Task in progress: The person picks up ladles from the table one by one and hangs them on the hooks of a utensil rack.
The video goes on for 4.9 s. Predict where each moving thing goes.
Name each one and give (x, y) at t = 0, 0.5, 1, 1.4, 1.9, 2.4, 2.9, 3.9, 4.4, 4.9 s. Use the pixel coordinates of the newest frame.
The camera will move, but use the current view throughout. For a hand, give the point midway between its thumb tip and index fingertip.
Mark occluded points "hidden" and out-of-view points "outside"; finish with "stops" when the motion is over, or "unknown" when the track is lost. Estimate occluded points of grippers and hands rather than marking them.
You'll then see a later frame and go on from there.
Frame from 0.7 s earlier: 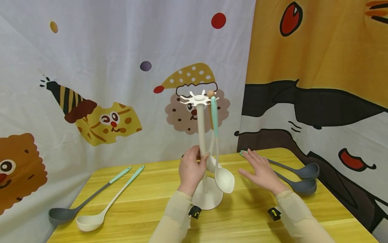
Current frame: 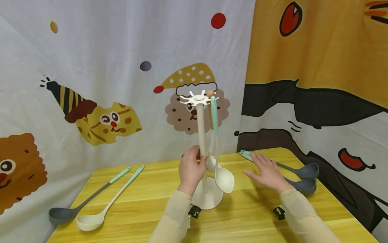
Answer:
right hand: (249, 163) (254, 165) (259, 167) (262, 169) (267, 170) (272, 171) (275, 175) (275, 176) (276, 175) (279, 174)

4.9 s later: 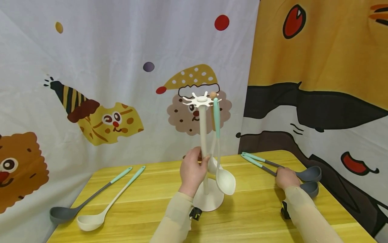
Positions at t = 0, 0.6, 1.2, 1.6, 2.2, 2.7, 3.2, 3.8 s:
gray ladle with mint handle: (285, 180) (285, 180) (282, 180) (278, 180) (267, 173) (262, 168) (257, 163) (253, 153)
right hand: (281, 176) (281, 176) (278, 178) (274, 178) (266, 173) (261, 169) (258, 164) (256, 156)

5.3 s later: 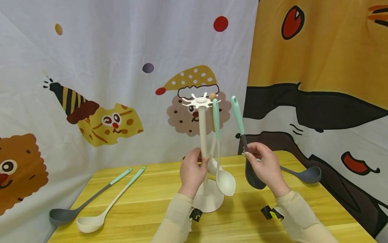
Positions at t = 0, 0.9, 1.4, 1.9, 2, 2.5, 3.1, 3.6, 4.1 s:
gray ladle with mint handle: (246, 147) (237, 152) (232, 154) (230, 155) (230, 155) (229, 157) (228, 159) (224, 161) (222, 163)
right hand: (247, 152) (239, 159) (235, 162) (233, 164) (232, 164) (232, 166) (230, 167) (226, 169) (223, 170)

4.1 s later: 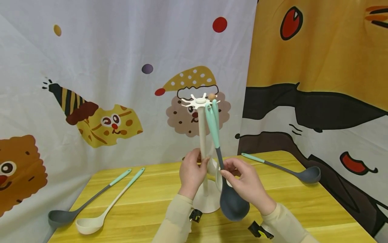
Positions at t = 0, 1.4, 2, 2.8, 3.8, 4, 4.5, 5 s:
gray ladle with mint handle: (221, 163) (220, 145) stops
right hand: (222, 170) (223, 167) (233, 165) (246, 164) (264, 162) (265, 162) (268, 161) (270, 161)

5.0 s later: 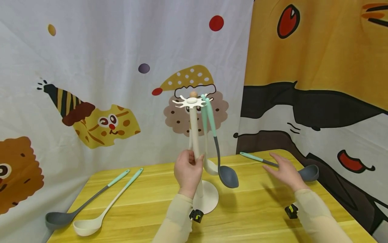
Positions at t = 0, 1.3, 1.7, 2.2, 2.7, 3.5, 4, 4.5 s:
right hand: (268, 160) (273, 161) (276, 163) (279, 166) (280, 167) (280, 169) stops

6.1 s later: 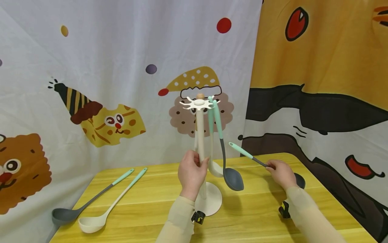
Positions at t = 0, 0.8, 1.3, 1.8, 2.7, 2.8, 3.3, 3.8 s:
gray ladle with mint handle: (270, 169) (266, 166) (263, 160) (261, 155) (256, 150) (255, 150) (251, 151) (247, 152)
right hand: (268, 168) (265, 164) (265, 161) (264, 157) (257, 152) (257, 153) (253, 155) (248, 157)

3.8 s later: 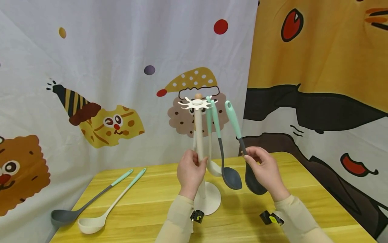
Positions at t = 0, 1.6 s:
gray ladle with mint handle: (245, 151) (229, 156)
right hand: (246, 156) (230, 163)

